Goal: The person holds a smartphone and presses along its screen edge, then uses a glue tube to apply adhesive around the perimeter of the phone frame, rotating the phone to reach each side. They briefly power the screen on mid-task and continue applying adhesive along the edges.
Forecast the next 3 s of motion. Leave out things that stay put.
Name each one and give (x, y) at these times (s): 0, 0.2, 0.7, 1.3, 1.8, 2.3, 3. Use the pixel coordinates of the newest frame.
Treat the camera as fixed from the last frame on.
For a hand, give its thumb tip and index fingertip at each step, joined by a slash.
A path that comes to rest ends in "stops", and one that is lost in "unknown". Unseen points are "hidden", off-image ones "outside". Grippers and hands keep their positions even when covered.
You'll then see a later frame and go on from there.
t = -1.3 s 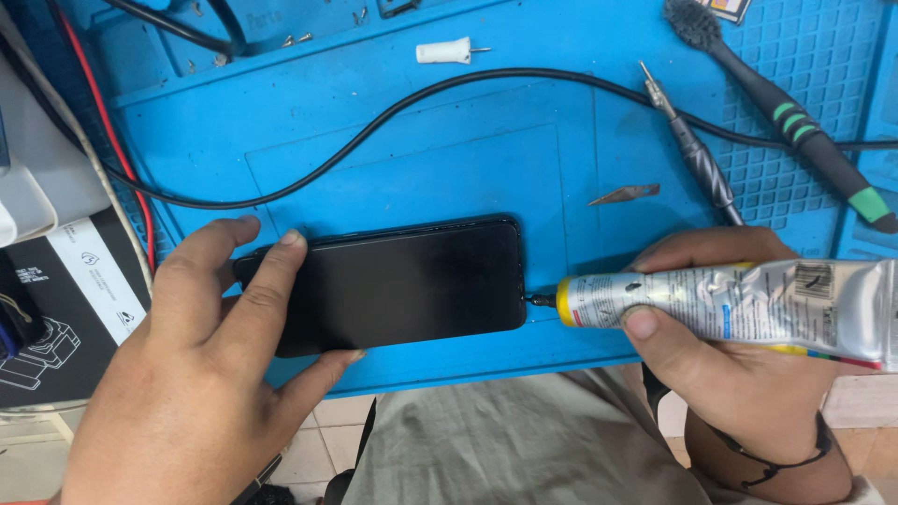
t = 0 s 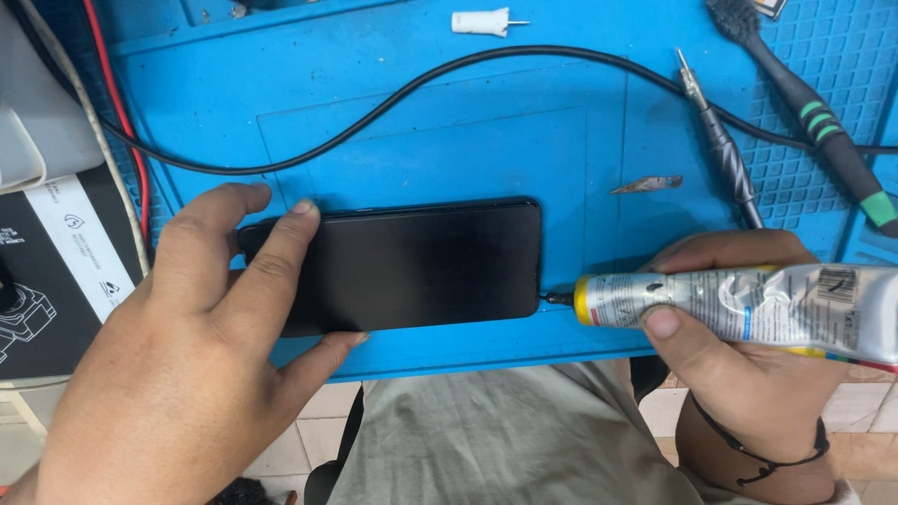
black smartphone: (394, 267) (395, 268) (397, 268) (396, 269) (398, 270) (405, 280) (407, 282)
silver glue tube with yellow collar: (734, 304) (733, 308) (731, 315) (728, 319) (737, 327) (746, 338) (736, 342)
left hand: (338, 348)/(293, 213) (337, 350)/(293, 213) (340, 349)/(294, 214) (340, 347)/(295, 216) (342, 349)/(298, 218) (354, 364)/(308, 232) (353, 368)/(309, 236)
right hand: (655, 303)/(698, 263) (652, 303)/(694, 265) (652, 314)/(693, 274) (649, 323)/(690, 276) (666, 338)/(691, 293) (681, 363)/(679, 314) (664, 373)/(656, 324)

